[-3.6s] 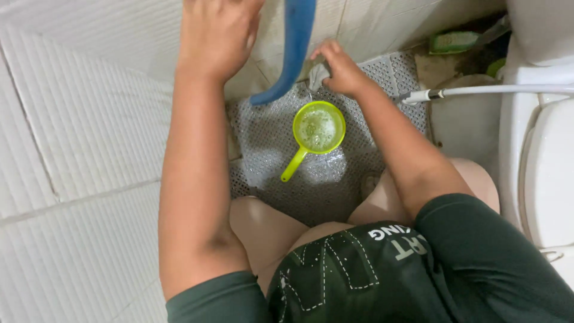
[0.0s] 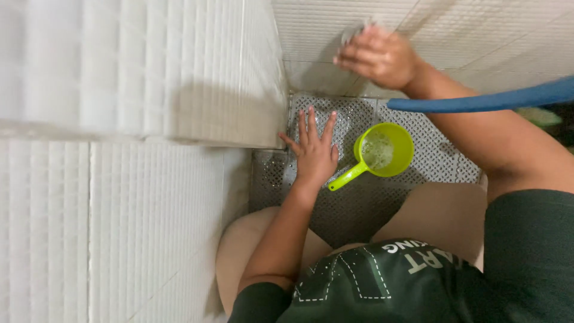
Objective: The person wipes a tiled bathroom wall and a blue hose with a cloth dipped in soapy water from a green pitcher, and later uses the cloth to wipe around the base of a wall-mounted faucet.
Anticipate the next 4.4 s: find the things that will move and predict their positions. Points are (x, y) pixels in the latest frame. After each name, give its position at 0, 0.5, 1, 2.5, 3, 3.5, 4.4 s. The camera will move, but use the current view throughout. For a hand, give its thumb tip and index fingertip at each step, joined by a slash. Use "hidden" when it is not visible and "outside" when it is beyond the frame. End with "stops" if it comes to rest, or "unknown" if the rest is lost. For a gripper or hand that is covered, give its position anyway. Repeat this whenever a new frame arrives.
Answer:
grey cloth: (356, 34) (333, 50) (317, 57) (467, 42) (514, 24) (519, 36) (524, 51)
left hand: (335, 146)/(334, 114) (333, 144)/(329, 111) (333, 148)/(328, 115) (348, 161)/(353, 131) (444, 151)/(475, 118) outside outside
right hand: (359, 62)/(344, 59) (330, 75)/(316, 72) (317, 77)/(307, 74) (465, 44)/(475, 35) (517, 31)/(511, 21) outside (561, 53)/(565, 59)

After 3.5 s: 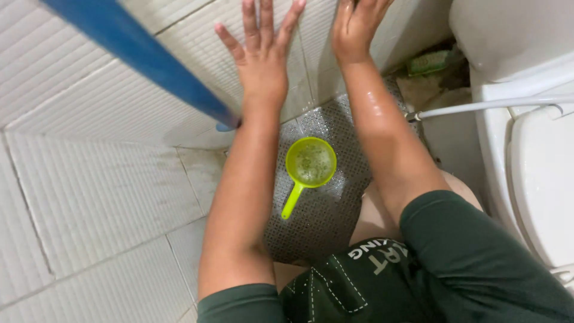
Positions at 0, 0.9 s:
grey cloth: (341, 30) (375, 25)
left hand: (259, 45)/(297, 3) (252, 44)/(290, 11)
right hand: outside (401, 13)/(412, 13)

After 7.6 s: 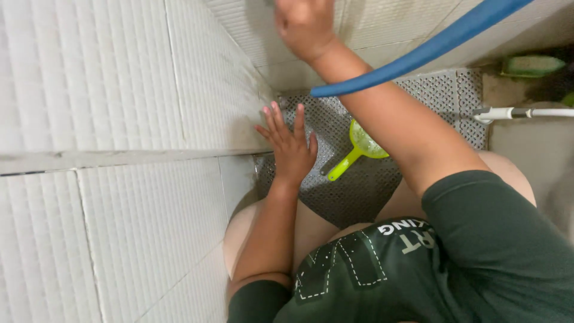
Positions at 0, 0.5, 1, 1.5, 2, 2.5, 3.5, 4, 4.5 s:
grey cloth: hidden hidden (353, 31) (406, 27) (279, 50) (312, 53) (334, 49) (490, 61) hidden
left hand: (311, 132)/(299, 106) (307, 134)/(295, 109) (316, 134)/(308, 110) (320, 138)/(311, 110) (316, 138)/(308, 109) (321, 139)/(314, 112) (322, 147)/(319, 116) (327, 147)/(318, 115) (334, 152)/(325, 117)

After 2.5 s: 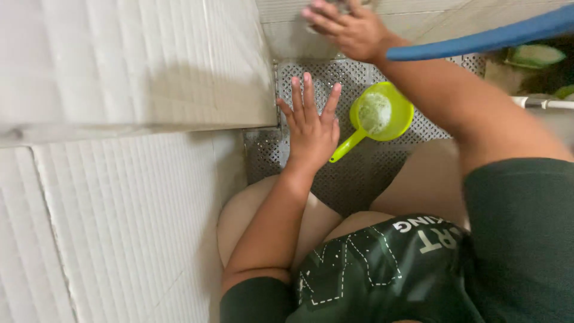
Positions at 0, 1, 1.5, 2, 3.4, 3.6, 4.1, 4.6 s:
grey cloth: (328, 13) (355, 10) (529, 42) hidden (366, 127) (386, 111) (480, 20) (489, 25)
left hand: (335, 117)/(337, 85) (332, 125)/(336, 89) (337, 126)/(333, 88) (343, 131)/(342, 91) (348, 128)/(347, 87) (357, 127)/(358, 84) (376, 140)/(384, 104) (408, 118)/(417, 76)
right hand: (338, 37)/(317, 24) (368, 30)/(349, 21) (541, 40)/(537, 17) unknown

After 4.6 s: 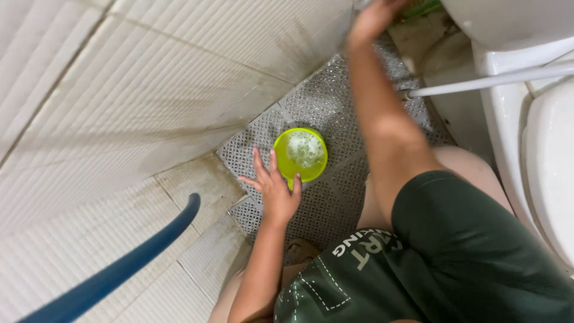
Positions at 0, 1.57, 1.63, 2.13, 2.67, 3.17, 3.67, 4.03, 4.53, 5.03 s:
grey cloth: (357, 11) hidden (321, 51) (299, 56) (307, 50) (281, 79) (254, 111) (233, 135) (242, 183) (281, 86)
left hand: (298, 174)/(271, 150) (310, 176)/(279, 152) (316, 177)/(286, 151) (302, 195)/(274, 172) (284, 211)/(253, 194) (276, 211)/(245, 195) (275, 213)/(244, 196) (245, 185)/(234, 174) (251, 187)/(255, 176) (262, 228)/(254, 208)
right hand: (360, 11)/(382, 7) (348, 30)/(361, 24) (323, 54)/(335, 46) (291, 70)/(308, 50) (301, 57)/(319, 36) (289, 72)/(297, 52) unknown

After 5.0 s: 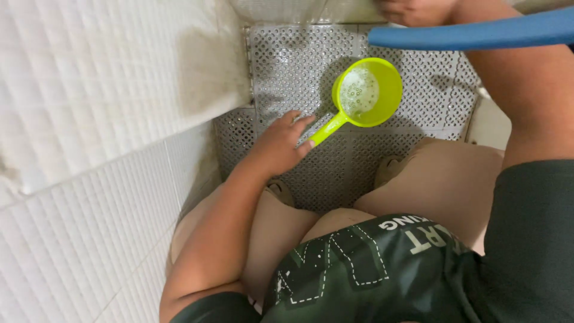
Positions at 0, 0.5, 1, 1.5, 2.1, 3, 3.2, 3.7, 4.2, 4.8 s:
grey cloth: (381, 7) outside outside outside (314, 39) outside outside outside outside (375, 58)
left hand: (310, 145)/(310, 117) (294, 117)/(287, 69) (290, 114)/(277, 63) (295, 115)/(280, 67) (310, 38)/(289, 22) (261, 8)/outside outside (319, 6)/outside (345, 6)/outside (361, 77)/(371, 43)
right hand: (417, 20)/(412, 17) (357, 16)/(329, 4) outside (286, 5)/outside (352, 123)/(331, 85) (375, 129)/(357, 105) (374, 128)/(357, 104) (375, 130)/(358, 107) (381, 132)/(364, 109) (383, 91)/(408, 44)

